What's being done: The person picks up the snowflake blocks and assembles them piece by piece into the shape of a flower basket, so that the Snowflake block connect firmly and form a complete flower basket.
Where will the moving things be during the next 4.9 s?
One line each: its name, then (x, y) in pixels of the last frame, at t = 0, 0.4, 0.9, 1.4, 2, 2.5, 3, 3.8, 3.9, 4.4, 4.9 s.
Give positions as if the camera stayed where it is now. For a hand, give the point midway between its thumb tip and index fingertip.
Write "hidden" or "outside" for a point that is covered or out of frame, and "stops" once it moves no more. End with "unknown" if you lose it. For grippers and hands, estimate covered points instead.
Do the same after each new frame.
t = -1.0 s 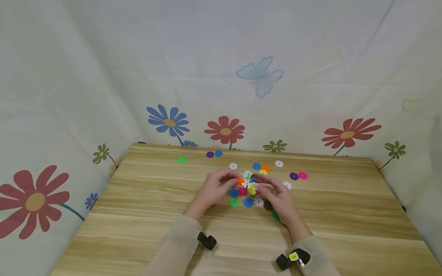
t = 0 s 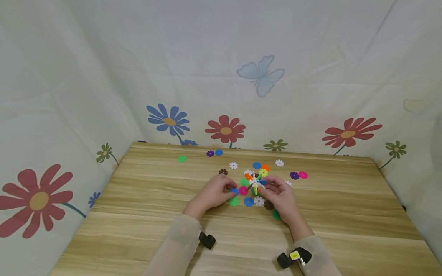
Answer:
multicolored snowflake block assembly: (255, 182) (256, 183) (254, 184) (255, 183) (255, 184) (255, 185) (256, 183) (263, 184) stops
blue snowflake block: (235, 192) (233, 190) (232, 181) (240, 180) (247, 183) (248, 184) (249, 184) hidden hidden hidden hidden
light green snowflake block: (234, 202) (234, 202) (234, 202) (234, 202) (234, 202) (234, 202) (234, 202) (234, 201) (234, 200) (235, 185) (247, 181)
left hand: (232, 189) (229, 189) (226, 180) (234, 180) (239, 183) (242, 184) (243, 183) (231, 200) (231, 199) (230, 181) (240, 178)

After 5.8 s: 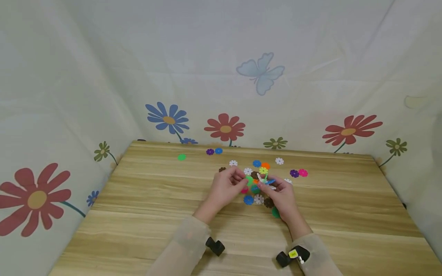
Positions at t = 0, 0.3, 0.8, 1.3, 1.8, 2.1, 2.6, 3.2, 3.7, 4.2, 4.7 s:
light green snowflake block: (249, 181) (249, 181) (252, 182) (256, 174) (256, 174) (256, 175) (256, 174) (256, 174) (256, 175) (256, 178) (254, 175)
pink snowflake block: (244, 190) (244, 190) (244, 190) (244, 190) (244, 193) (241, 192) (235, 189) (245, 180) (249, 183) stops
left hand: (242, 178) (243, 179) (245, 183) (237, 182) (238, 190) (237, 191) (232, 189) (238, 178) (244, 181) (246, 184) (243, 180)

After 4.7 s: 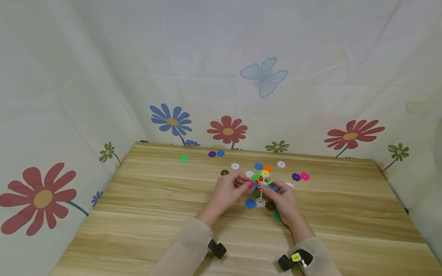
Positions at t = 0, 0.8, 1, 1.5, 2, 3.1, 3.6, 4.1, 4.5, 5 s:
multicolored snowflake block assembly: (262, 185) (261, 185) (266, 182) (267, 181) (269, 183) (267, 184) (267, 184) (267, 185) (272, 183) (272, 183)
light green snowflake block: (256, 178) (257, 176) (266, 170) (270, 170) (271, 172) (269, 176) (270, 178) (274, 178) (282, 178) (282, 178)
pink snowflake block: (251, 185) (251, 182) (257, 175) (259, 172) (262, 174) (258, 178) (259, 179) (265, 176) (274, 171) (274, 172)
blue snowflake block: (251, 204) (251, 204) (251, 204) (250, 204) (246, 190) (254, 187) (256, 187) (256, 180) (263, 173) (263, 173)
left hand: (245, 182) (243, 180) (242, 190) (247, 203) (242, 188) (248, 185) (249, 187) (250, 181) (256, 197) (255, 203)
right hand: (257, 182) (260, 179) (265, 176) (266, 177) (262, 180) (260, 182) (259, 182) (261, 183) (266, 181) (265, 181)

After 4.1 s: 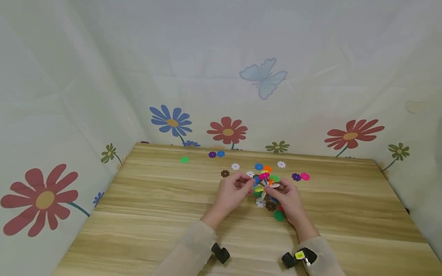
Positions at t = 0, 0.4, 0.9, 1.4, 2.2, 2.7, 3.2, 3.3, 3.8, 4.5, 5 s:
multicolored snowflake block assembly: (267, 185) (272, 183) (272, 183) (271, 183) (263, 180) (263, 184) (263, 184) (264, 181) (278, 178) (273, 179) (269, 181)
light green snowflake block: (274, 179) (282, 178) (282, 178) (280, 179) (272, 180) (274, 184) (274, 184) (276, 182) (289, 182) (285, 185) (281, 186)
pink snowflake block: (264, 176) (274, 172) (274, 172) (272, 173) (265, 173) (266, 176) (267, 175) (269, 174) (285, 172) (282, 175) (277, 176)
blue snowflake block: (256, 180) (263, 173) (263, 173) (261, 174) (254, 172) (255, 175) (256, 175) (258, 173) (276, 166) (272, 169) (268, 170)
white snowflake block: (261, 202) (261, 202) (256, 204) (252, 206) (245, 179) (249, 182) (250, 182) (252, 180) (267, 170) (264, 173) (259, 175)
light green snowflake block: (237, 184) (237, 184) (237, 184) (237, 184) (237, 184) (237, 184) (237, 184) (237, 184) (237, 184) (235, 192) (249, 185)
left hand: (250, 181) (256, 197) (255, 203) (247, 201) (239, 177) (243, 180) (244, 180) (244, 179) (231, 180) (232, 190) (242, 182)
right hand: (261, 183) (266, 181) (265, 182) (262, 182) (253, 180) (254, 180) (255, 179) (257, 179) (268, 173) (262, 177) (260, 178)

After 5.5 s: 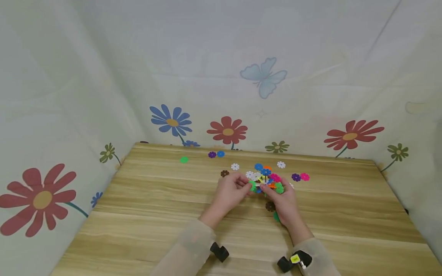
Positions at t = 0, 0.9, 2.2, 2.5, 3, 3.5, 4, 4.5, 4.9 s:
pink snowflake block: (276, 178) (274, 180) (276, 181) (278, 182) (279, 181) (283, 182) stops
blue snowflake block: (266, 172) (264, 174) (269, 174) (271, 174) (273, 174) (277, 172) stops
white snowflake block: (256, 176) (254, 177) (259, 174) (261, 173) (263, 172) (267, 169) stops
light green snowflake block: (253, 186) (252, 185) (253, 182) (254, 180) (257, 178) (261, 175) stops
light green snowflake block: (184, 159) (184, 159) (186, 162) (189, 165) (200, 163) (248, 177) (258, 183) stops
left hand: (246, 184) (247, 183) (184, 160) (187, 162) (198, 164) (241, 174) (251, 182) stops

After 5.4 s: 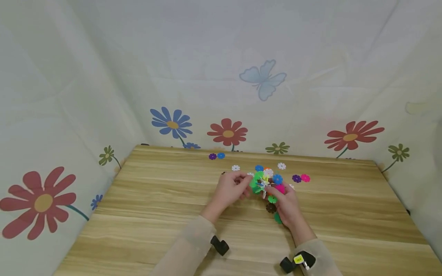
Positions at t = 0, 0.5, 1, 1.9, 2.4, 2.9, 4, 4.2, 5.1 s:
pink snowflake block: (280, 189) (280, 191) (281, 191) hidden hidden hidden (274, 200) stops
blue snowflake block: (278, 179) (279, 183) (279, 184) (281, 188) stops
white snowflake block: (269, 173) (273, 174) (274, 175) (279, 178) (279, 179) (279, 179) (280, 180) stops
light green snowflake block: (260, 176) (264, 174) (265, 174) (271, 173) (271, 174) (270, 175) (271, 175) (275, 173) (278, 172)
light green snowflake block: (255, 183) (257, 178) (258, 177) (262, 175) (261, 175) (260, 175) (261, 175) (265, 173) (268, 171)
brown snowflake block: (224, 174) (224, 175) (228, 178) (247, 178) (252, 182) (253, 183) (258, 182) stops
left hand: (247, 178) (223, 174) (223, 176) (240, 178) (247, 182) (245, 182) (250, 182) (238, 169) (211, 164)

